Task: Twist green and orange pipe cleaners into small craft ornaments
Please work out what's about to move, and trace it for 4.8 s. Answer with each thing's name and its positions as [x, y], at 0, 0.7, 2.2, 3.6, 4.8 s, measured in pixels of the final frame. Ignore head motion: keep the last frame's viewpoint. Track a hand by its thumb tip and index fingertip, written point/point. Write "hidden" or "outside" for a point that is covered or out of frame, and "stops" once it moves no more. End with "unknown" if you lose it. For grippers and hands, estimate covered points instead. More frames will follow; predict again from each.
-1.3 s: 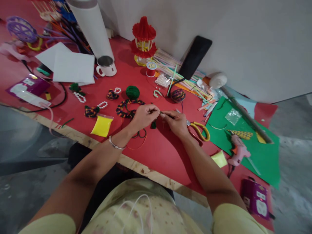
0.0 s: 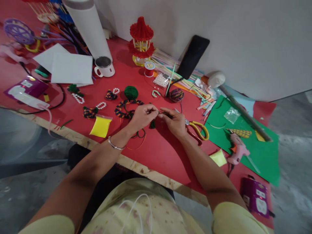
right hand: [159, 115]/[159, 108] [159, 115]/[159, 109] [159, 115]/[158, 115] stops

